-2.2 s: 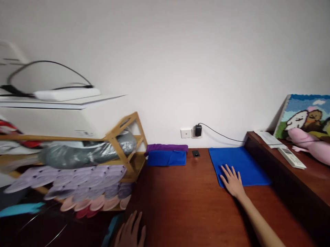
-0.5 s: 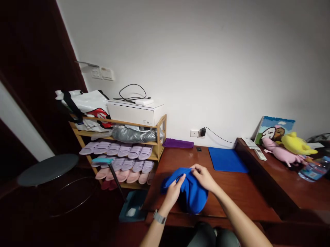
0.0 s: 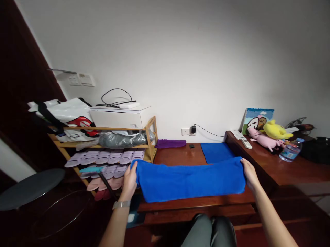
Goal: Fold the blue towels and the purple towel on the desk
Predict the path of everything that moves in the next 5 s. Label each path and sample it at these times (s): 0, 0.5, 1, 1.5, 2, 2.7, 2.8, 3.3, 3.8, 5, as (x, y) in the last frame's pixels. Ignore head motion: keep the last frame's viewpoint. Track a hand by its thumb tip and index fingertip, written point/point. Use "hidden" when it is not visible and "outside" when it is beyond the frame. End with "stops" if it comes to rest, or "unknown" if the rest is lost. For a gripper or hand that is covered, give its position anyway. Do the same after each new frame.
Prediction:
blue towel with white tag: (190, 180) (190, 186) (188, 190) (190, 190) (189, 188) (192, 184) stops
right hand: (240, 159)/(237, 158) (233, 188)/(231, 182) (235, 183)/(234, 183) (222, 177)/(225, 178) (224, 173)/(224, 173) (218, 171)/(219, 167) (220, 172)/(221, 168) (214, 169)/(215, 164) (213, 169)/(213, 164) (222, 170)/(223, 165)

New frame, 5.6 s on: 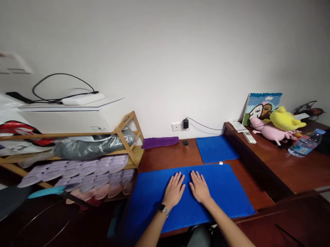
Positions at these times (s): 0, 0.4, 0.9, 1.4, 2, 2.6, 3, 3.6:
left hand: (182, 184)/(182, 174) (152, 191)/(151, 182) (167, 201)/(167, 188) (136, 218)/(133, 205) (183, 182)/(183, 174) (149, 185)/(147, 176) (174, 179)/(174, 171) (144, 184)/(142, 176)
right hand: (192, 181)/(192, 172) (217, 180)/(218, 172) (201, 195)/(201, 183) (231, 200)/(234, 188) (193, 181)/(193, 172) (227, 177)/(229, 170) (198, 175)/(199, 166) (223, 169)/(224, 163)

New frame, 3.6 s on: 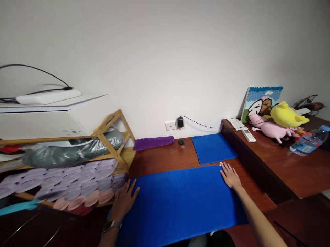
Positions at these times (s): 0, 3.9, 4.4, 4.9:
blue towel with white tag: (180, 202) (181, 203) (147, 226) (146, 222)
left hand: (136, 190)/(134, 181) (228, 211)/(227, 214) outside outside

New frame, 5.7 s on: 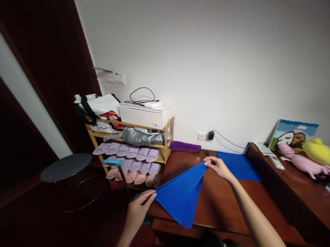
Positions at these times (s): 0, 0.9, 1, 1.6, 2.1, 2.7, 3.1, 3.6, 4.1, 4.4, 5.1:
blue towel with white tag: (184, 196) (214, 203) (213, 200) (199, 190) stops
left hand: (156, 194)/(155, 193) (178, 181)/(172, 181) (178, 177)/(172, 177) (186, 161)/(185, 162) (187, 161)/(188, 161) (188, 166)/(186, 161) (192, 190)/(191, 180) (194, 185)/(193, 176) (194, 160)/(198, 158) (183, 160)/(187, 158) (198, 162)/(198, 161)
right hand: (204, 164)/(203, 162) (268, 198)/(265, 195) (265, 195)/(263, 194) (214, 167)/(213, 168) (213, 167)/(213, 165) (209, 169)/(211, 165) (201, 186)/(202, 178) (209, 183)/(210, 177) (209, 163)/(202, 159) (217, 166)/(212, 164) (203, 164)/(200, 162)

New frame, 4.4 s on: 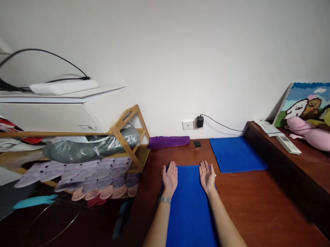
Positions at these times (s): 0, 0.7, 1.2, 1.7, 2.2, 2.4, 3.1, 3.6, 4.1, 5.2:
blue towel with white tag: (190, 202) (190, 202) (190, 202) (187, 210) (186, 206) (185, 204) (191, 209) hidden (194, 219) (195, 204)
left hand: (164, 166)/(171, 160) (185, 168)/(185, 164) (161, 170)/(164, 169) (173, 173)/(169, 173) (169, 170)/(165, 169) (169, 171)/(165, 169) (160, 167)/(158, 164) outside/(52, 234) (173, 175)/(168, 175) (178, 172)/(175, 163)
right hand: (211, 164)/(204, 161) (192, 169)/(188, 163) (184, 183)/(182, 174) (206, 170)/(204, 166) (205, 166)/(204, 167) (204, 167)/(204, 168) (229, 170)/(226, 167) outside (213, 169)/(212, 170) (205, 171)/(206, 162)

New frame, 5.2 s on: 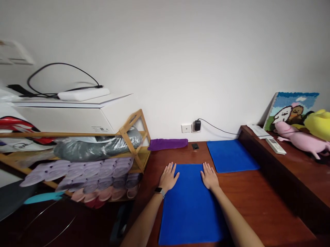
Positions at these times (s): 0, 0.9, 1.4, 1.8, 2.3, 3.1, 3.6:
left hand: (177, 172)/(175, 163) (177, 180)/(176, 170) (190, 198)/(192, 186) (177, 203)/(177, 188) (178, 221)/(175, 204) (191, 202)/(194, 189) (180, 208)/(176, 192)
right hand: (202, 171)/(204, 163) (203, 178)/(205, 169) (193, 195)/(192, 184) (207, 198)/(207, 186) (208, 219)/(210, 202) (194, 200)/(193, 187) (209, 199)/(212, 187)

